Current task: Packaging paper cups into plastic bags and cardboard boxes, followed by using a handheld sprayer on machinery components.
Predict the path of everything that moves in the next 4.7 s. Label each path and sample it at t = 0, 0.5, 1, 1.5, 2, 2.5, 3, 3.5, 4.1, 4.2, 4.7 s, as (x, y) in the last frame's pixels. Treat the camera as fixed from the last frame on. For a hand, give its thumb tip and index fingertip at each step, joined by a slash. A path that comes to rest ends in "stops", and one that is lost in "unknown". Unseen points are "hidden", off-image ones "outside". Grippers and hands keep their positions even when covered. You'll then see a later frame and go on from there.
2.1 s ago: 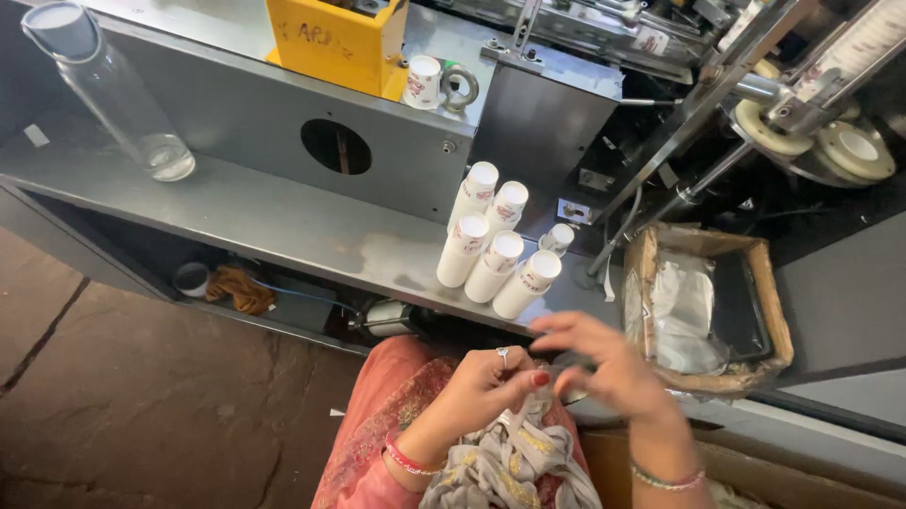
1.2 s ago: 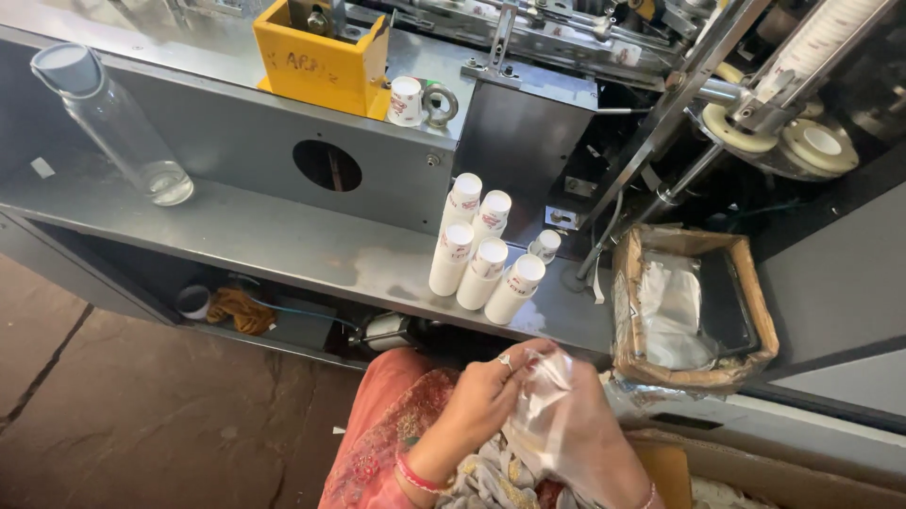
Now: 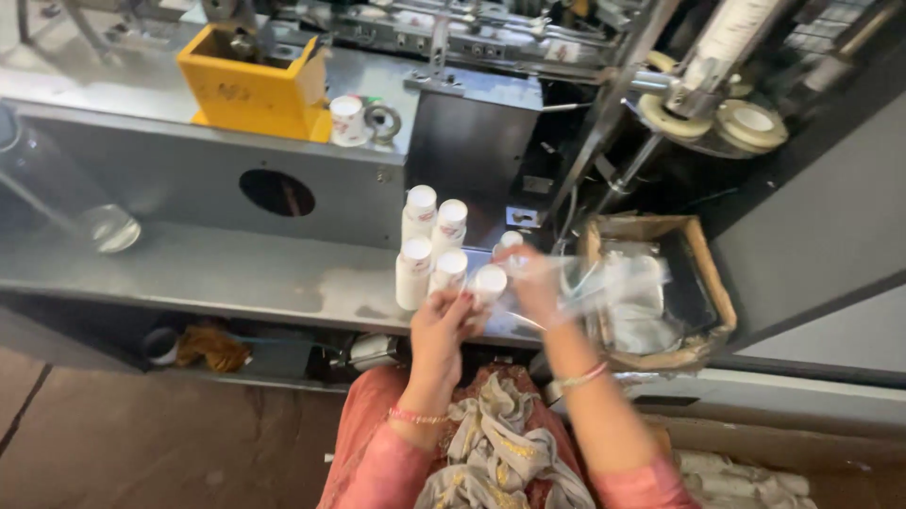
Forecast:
stack of white paper cups: (484, 294) (483, 402) (506, 417) (732, 456) hidden hidden hidden hidden hidden hidden hidden
stack of white paper cups: (450, 226) (450, 226) (450, 226) (450, 226) (450, 226) (450, 226) (450, 226) (486, 261) stops
clear plastic bag: (580, 290) (478, 416) (505, 424) (734, 460) hidden hidden hidden hidden hidden hidden hidden
clear plastic bag: hidden hidden hidden hidden (629, 290) (602, 327) (537, 410) (510, 402) (490, 396) (488, 404) (506, 381)
left hand: (467, 294)/(470, 296) (473, 333)/(475, 328) (516, 388)/(512, 372) (480, 341)/(483, 347) (470, 354)/(472, 363) (521, 338)/(522, 334) (507, 339)/(506, 351) (479, 356)/(478, 357) (485, 331)/(493, 314) (481, 329)/(490, 326) (512, 344)/(500, 345)
right hand: (502, 271)/(499, 264) (502, 333)/(501, 331) (529, 348)/(534, 340) (702, 398)/(711, 399) (623, 290)/(626, 286) (608, 337)/(607, 335) (512, 256)/(508, 254) (490, 253)/(500, 235) (527, 338)/(526, 338) (541, 328)/(532, 338) (508, 315)/(511, 318)

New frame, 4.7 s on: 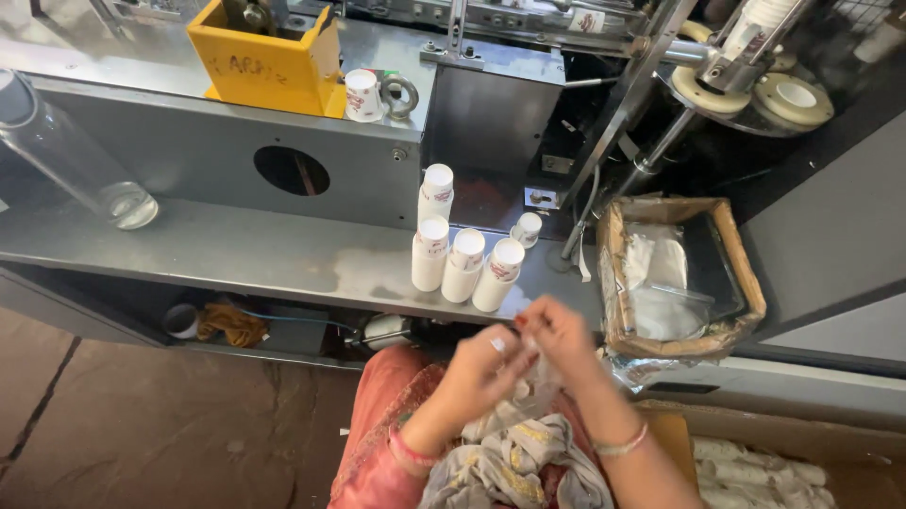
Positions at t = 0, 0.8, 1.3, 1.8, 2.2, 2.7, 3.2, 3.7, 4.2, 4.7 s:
stack of white paper cups: (498, 274) (513, 348) (510, 403) (508, 470) outside hidden hidden hidden hidden hidden
stack of white paper cups: (435, 194) (435, 194) (435, 194) (435, 194) (435, 194) (435, 194) (435, 194) (435, 194) (491, 218) (502, 272)
clear plastic bag: (521, 389) (515, 364) (503, 412) (503, 477) outside hidden hidden hidden hidden hidden
clear plastic bag: hidden hidden hidden hidden hidden (661, 287) (629, 338) (465, 393) (474, 402) (502, 389)
left hand: (529, 353)/(517, 353) (486, 320)/(486, 314) (513, 335)/(518, 326) (544, 426)/(538, 417) (531, 388)/(535, 392) (505, 388)/(509, 393) (527, 352)/(532, 355) (469, 347)/(462, 359) (485, 380)/(469, 392) (500, 368)/(516, 356)
right hand: (524, 318)/(528, 321) (514, 298)/(516, 296) (534, 314)/(528, 308) (532, 458)/(551, 433) (824, 446)/(834, 433) (658, 283)/(658, 282) (641, 329)/(633, 325) (505, 272)/(501, 272) (492, 221)/(505, 199) (542, 304)/(542, 288)

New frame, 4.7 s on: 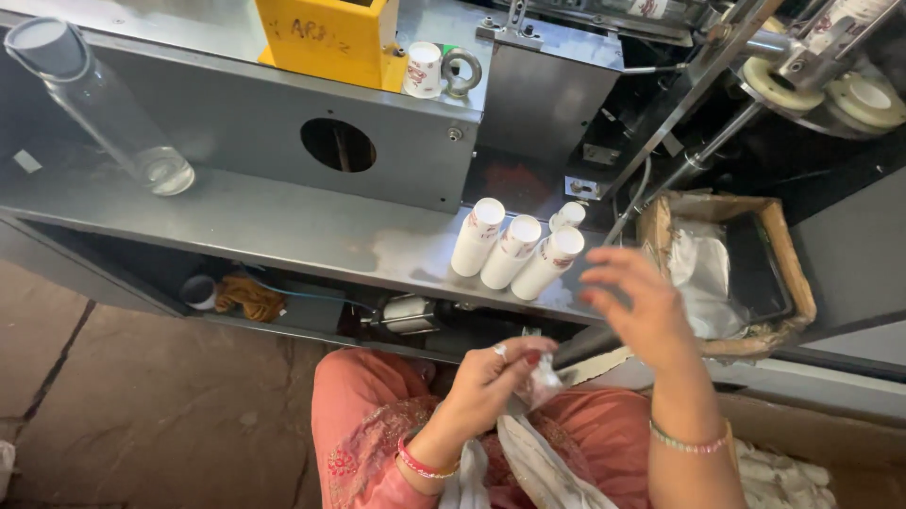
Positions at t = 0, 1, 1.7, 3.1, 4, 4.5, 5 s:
stack of white paper cups: (546, 263) (546, 263) (536, 343) hidden hidden hidden hidden
stack of white paper cups: (511, 252) (511, 252) (511, 252) (511, 252) (511, 252) (511, 252) (472, 219)
stack of white paper cups: hidden hidden hidden outside outside outside (615, 313)
clear plastic bag: (535, 382) (575, 373) (536, 351) hidden hidden hidden hidden
left hand: (534, 360)/(550, 349) (552, 331)/(548, 333) (510, 320)/(511, 320) (572, 296)/(560, 299) (568, 302)/(560, 298) (536, 290)/(529, 290) (497, 259)/(492, 262)
right hand: (582, 299)/(584, 282) (575, 295)/(575, 292) (557, 292)/(548, 289) (850, 315)/(845, 308) unknown

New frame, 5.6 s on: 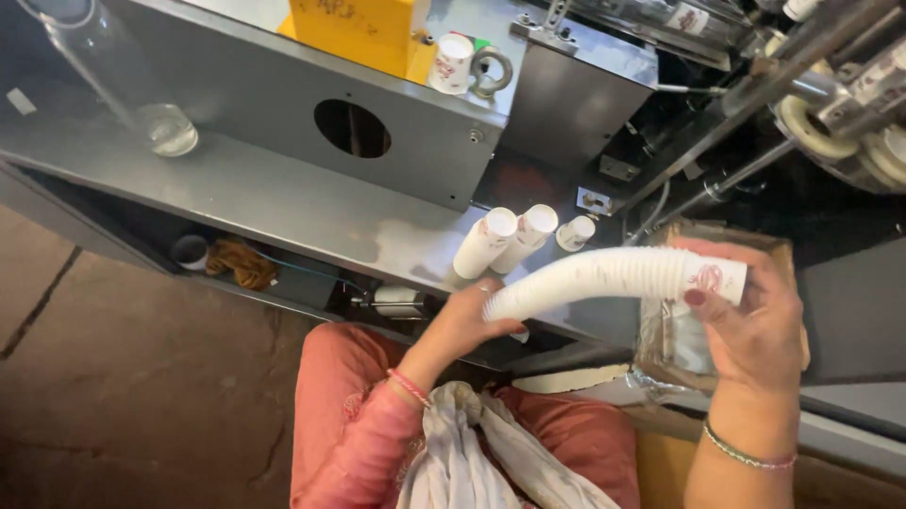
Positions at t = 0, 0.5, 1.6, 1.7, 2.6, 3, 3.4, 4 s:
stack of white paper cups: (484, 243) (484, 243) (484, 243) (484, 243) (500, 258) (497, 251) (517, 255) (517, 255)
stack of white paper cups: (623, 271) (544, 244) (648, 184) (630, 192) (530, 268) (532, 265) (550, 263) (550, 263)
stack of white paper cups: (531, 293) (506, 268) (526, 197) stops
clear plastic bag: hidden hidden hidden hidden hidden hidden (701, 297) (748, 282)
left hand: (518, 322)/(501, 290) (490, 291)/(482, 286) (524, 261)/(516, 290) (513, 274)/(497, 296) (487, 289)/(484, 253) (481, 286)/(478, 252) (438, 291)/(436, 273) (548, 329)/(543, 331)
right hand: (682, 294)/(693, 258) (525, 274)/(535, 238) (612, 220)/(644, 185) (602, 222)/(634, 193) (517, 302)/(533, 281) (521, 299)/(536, 279) (711, 284)/(711, 276) (752, 299)/(751, 293)

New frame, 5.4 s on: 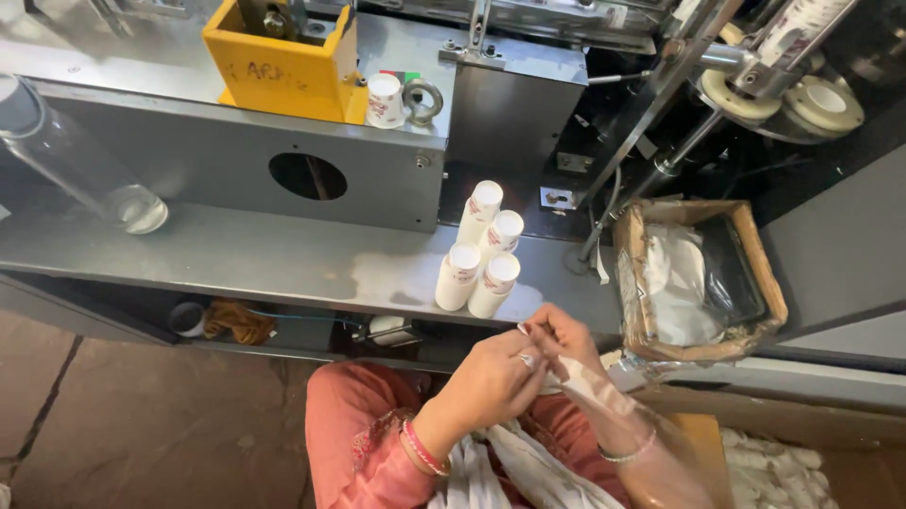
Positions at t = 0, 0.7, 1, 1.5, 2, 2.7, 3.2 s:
stack of white paper cups: (494, 286) (496, 368) (517, 427) (539, 438) (800, 492) hidden hidden
clear plastic bag: (602, 403) (520, 357) (517, 431) (537, 443) (798, 495) hidden hidden
left hand: (541, 362)/(529, 361) (468, 341)/(470, 340) (497, 323)/(501, 315) (557, 407)/(549, 390) (553, 315)/(547, 318) (533, 296)/(525, 295) (518, 290)/(508, 292)
right hand: (531, 323)/(530, 327) (508, 318)/(501, 318) (513, 344)/(510, 340) (566, 409)/(579, 390) (777, 445)/(785, 431) (573, 468)/(578, 458) (571, 449)/(576, 430)

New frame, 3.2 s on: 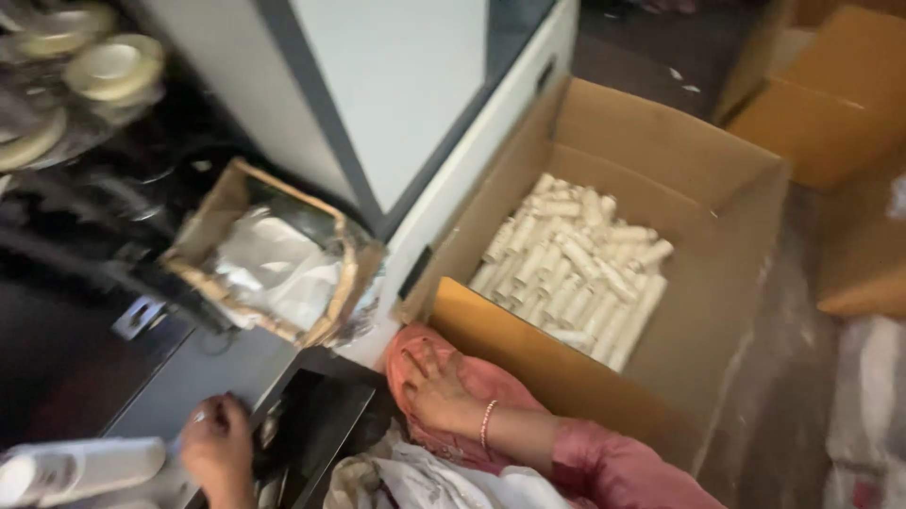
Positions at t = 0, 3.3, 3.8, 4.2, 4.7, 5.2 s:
right hand: (413, 410)/(407, 390) outside outside outside outside outside

